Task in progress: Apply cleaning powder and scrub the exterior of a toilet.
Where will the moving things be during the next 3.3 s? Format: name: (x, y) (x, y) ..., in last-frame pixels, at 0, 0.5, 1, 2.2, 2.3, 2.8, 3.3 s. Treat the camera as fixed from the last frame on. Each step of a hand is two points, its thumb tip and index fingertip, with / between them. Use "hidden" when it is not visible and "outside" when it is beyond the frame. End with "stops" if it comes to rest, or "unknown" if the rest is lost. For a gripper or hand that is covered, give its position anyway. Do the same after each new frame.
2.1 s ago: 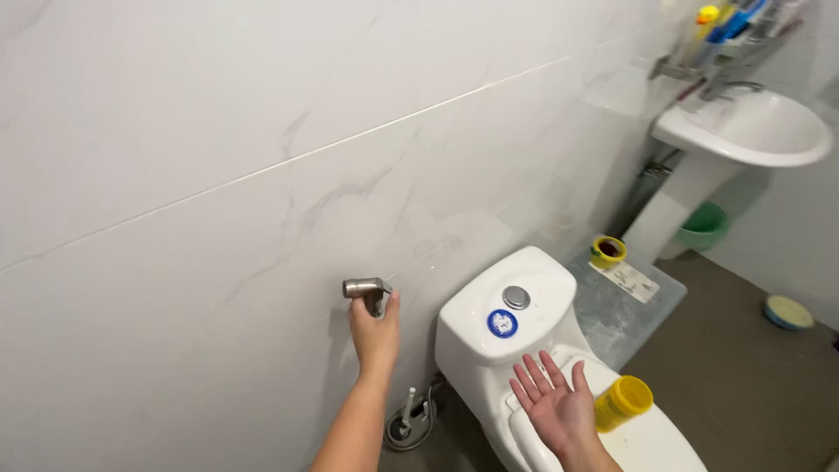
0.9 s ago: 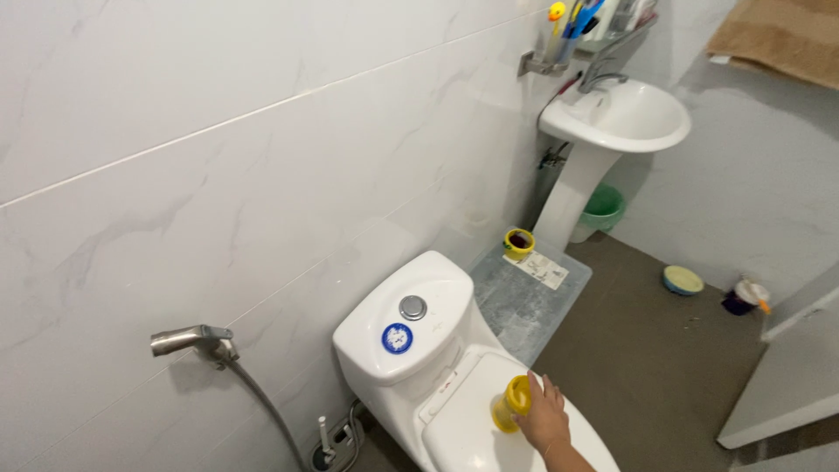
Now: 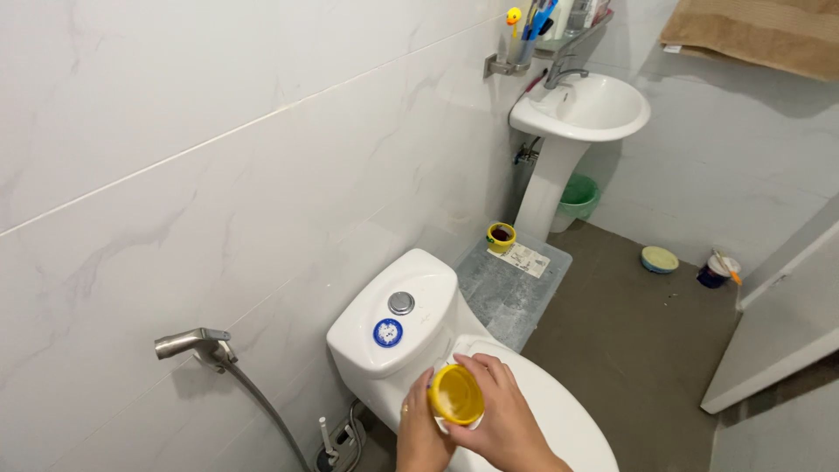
yellow cleaning powder canister: (455, 397) (521, 406) (517, 307) (541, 337) (569, 355) (688, 435) (733, 466)
round blue canister cap: (387, 333) (387, 333) (395, 337) (365, 361) (371, 363) (426, 371) (441, 411)
left hand: (465, 422)/(431, 371) (491, 443)/(478, 381) (409, 367)/(400, 328) (381, 382)/(364, 347) (386, 383)/(369, 349) (435, 391)/(420, 353) (453, 426)/(429, 399)
right hand: (447, 426)/(458, 350) (503, 431)/(514, 389) (511, 346)/(522, 306) (536, 377)/(552, 335) (560, 387)/(577, 347) (653, 462)/(671, 421) outside/(711, 442)

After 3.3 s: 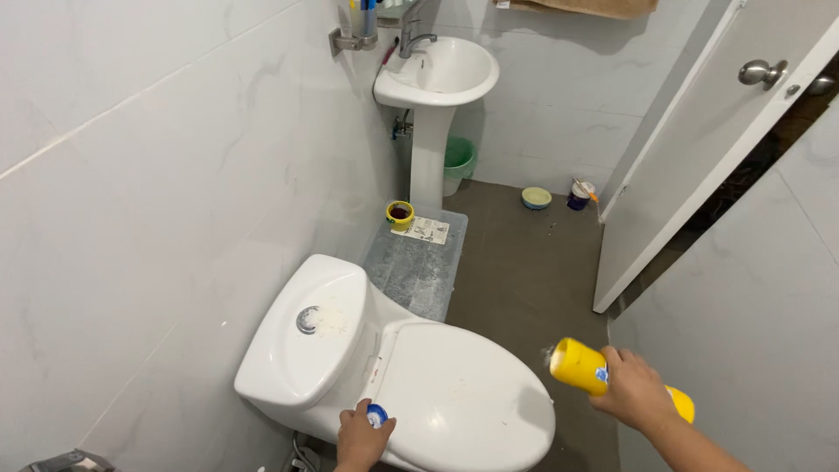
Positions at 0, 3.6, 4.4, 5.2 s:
yellow cleaning powder canister: (620, 382) (587, 382) (480, 311) (511, 300)
round blue canister cap: (375, 416) (366, 443) (351, 456) (377, 445)
white toilet lid: (461, 396) (383, 341) (367, 338) (372, 342)
left hand: (393, 423)/(365, 404) (347, 430)/(361, 425) (347, 433)/(344, 427) (377, 423)/(375, 416)
right hand: (595, 400)/(606, 357) (561, 398)/(574, 361) (465, 339)/(461, 299) (492, 320)/(495, 283)

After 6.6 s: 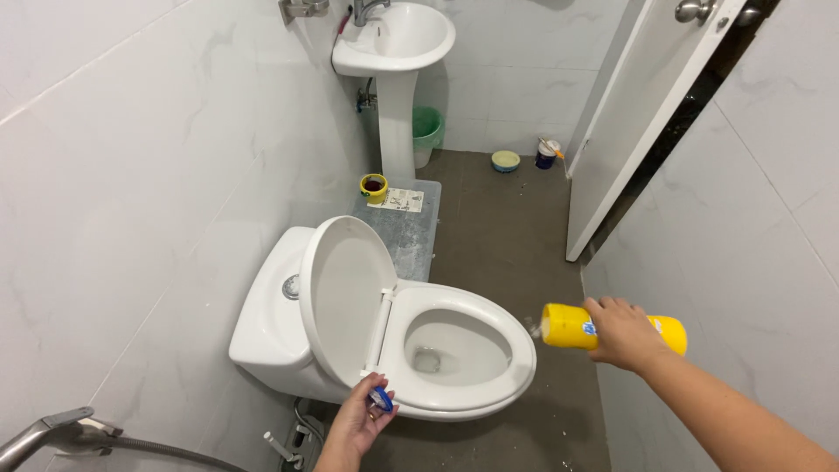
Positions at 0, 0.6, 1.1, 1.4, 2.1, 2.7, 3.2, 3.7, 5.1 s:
yellow cleaning powder canister: (612, 330) (503, 311) (534, 263) (588, 267) (543, 239) (552, 240) (491, 206) (498, 200) (443, 207)
round blue canister cap: (380, 397) (351, 417) (354, 418) (379, 397) (414, 369) (419, 327) (454, 249) (488, 217) (444, 225)
left hand: (376, 376)/(379, 376) (347, 394)/(352, 397) (349, 395)/(354, 399) (376, 374)/(380, 381) (410, 347)/(414, 356) (413, 307)/(414, 305) (489, 252)/(457, 234) (522, 214)/(493, 205) (472, 209)/(446, 217)
right hand: (596, 350)/(591, 309) (491, 335)/(481, 296) (512, 283)/(518, 246) (565, 285)/(565, 247) (532, 262)/(523, 228) (544, 260)/(529, 230) (483, 211)/(475, 193) (525, 146)/(517, 135) unknown

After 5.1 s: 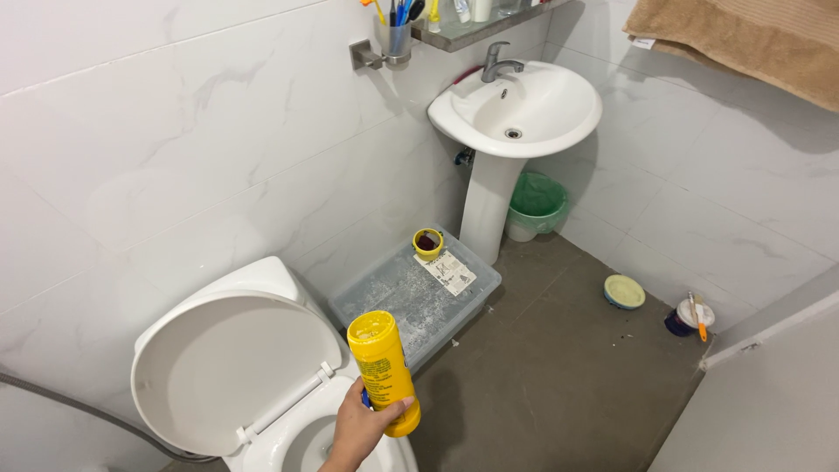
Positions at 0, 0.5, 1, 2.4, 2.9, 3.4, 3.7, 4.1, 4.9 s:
yellow cleaning powder canister: (383, 372) (369, 380) (352, 397) hidden hidden outside outside outside (227, 405)
round blue canister cap: (364, 397) (352, 406) (334, 425) hidden hidden outside outside (197, 466) outside
white toilet seat ring: (321, 439) (321, 439) (321, 439) (321, 439) (321, 439) outside outside (110, 454) (132, 436)
left hand: (407, 401)/(386, 381) (393, 408)/(374, 387) (376, 424)/(355, 405) unknown

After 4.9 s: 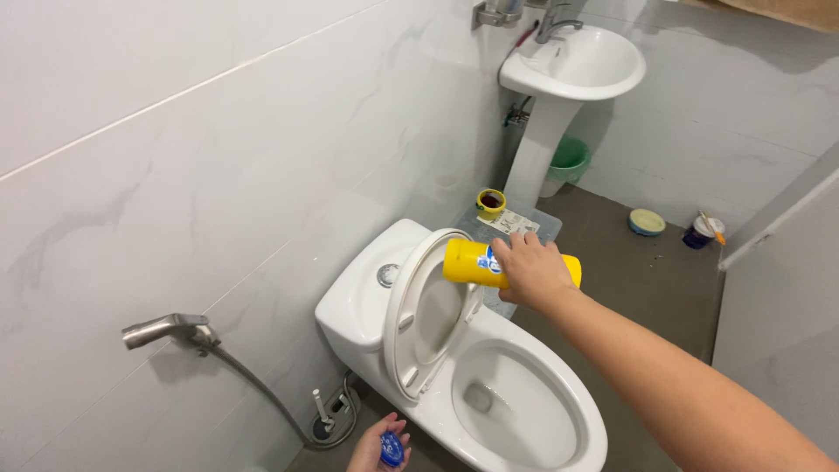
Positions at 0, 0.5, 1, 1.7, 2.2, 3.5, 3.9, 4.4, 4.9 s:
yellow cleaning powder canister: (511, 266) (496, 245) (491, 245) (485, 330) (485, 346) (490, 352) (481, 347) (444, 333) (384, 359)
round blue canister cap: (391, 448) (386, 456) (384, 450) (444, 364) (447, 358) hidden hidden (420, 359) (361, 386)
left hand: (392, 419)/(395, 414) (386, 426)/(388, 422) (385, 422)/(386, 414) (484, 380)/(449, 324) (475, 374)/(453, 322) (486, 356)/(488, 330) (468, 391)/(453, 346) (462, 372)/(420, 338) (409, 386)/(362, 365)
right hand: (508, 299)/(500, 252) (490, 274)/(482, 227) (490, 266)/(478, 223) (463, 363)/(477, 305) (525, 401)/(556, 354) (546, 341)/(528, 336) (548, 297)/(532, 298) (469, 249)/(462, 257) (427, 261)/(428, 269)

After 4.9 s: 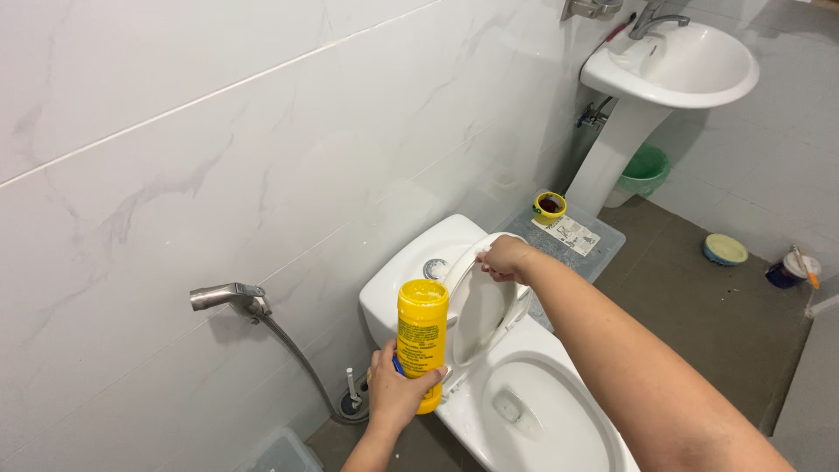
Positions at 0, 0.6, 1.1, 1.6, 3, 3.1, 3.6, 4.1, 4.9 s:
yellow cleaning powder canister: (422, 344) (417, 353) (448, 368) (491, 391) (469, 421) (472, 419) (463, 410) (470, 404) (481, 399)
round blue canister cap: (397, 364) (393, 376) (423, 386) (466, 407) (448, 446) (450, 443) (441, 434) (449, 429) (459, 421)
left hand: (444, 374)/(401, 345) (438, 385)/(397, 354) (468, 400)/(434, 367) (515, 429)/(475, 384) (500, 457)/(456, 421) (501, 454)/(459, 420) (492, 443)/(451, 409) (498, 438)/(457, 406) (508, 434)/(461, 396)
right hand: (476, 254)/(476, 262) (538, 261)/(534, 267) (641, 303)/(639, 319) (684, 388)/(688, 402) (546, 373)/(546, 385) (540, 362)/(544, 383) (531, 357)/(531, 363) (548, 360)/(552, 375) (628, 386)/(645, 407)

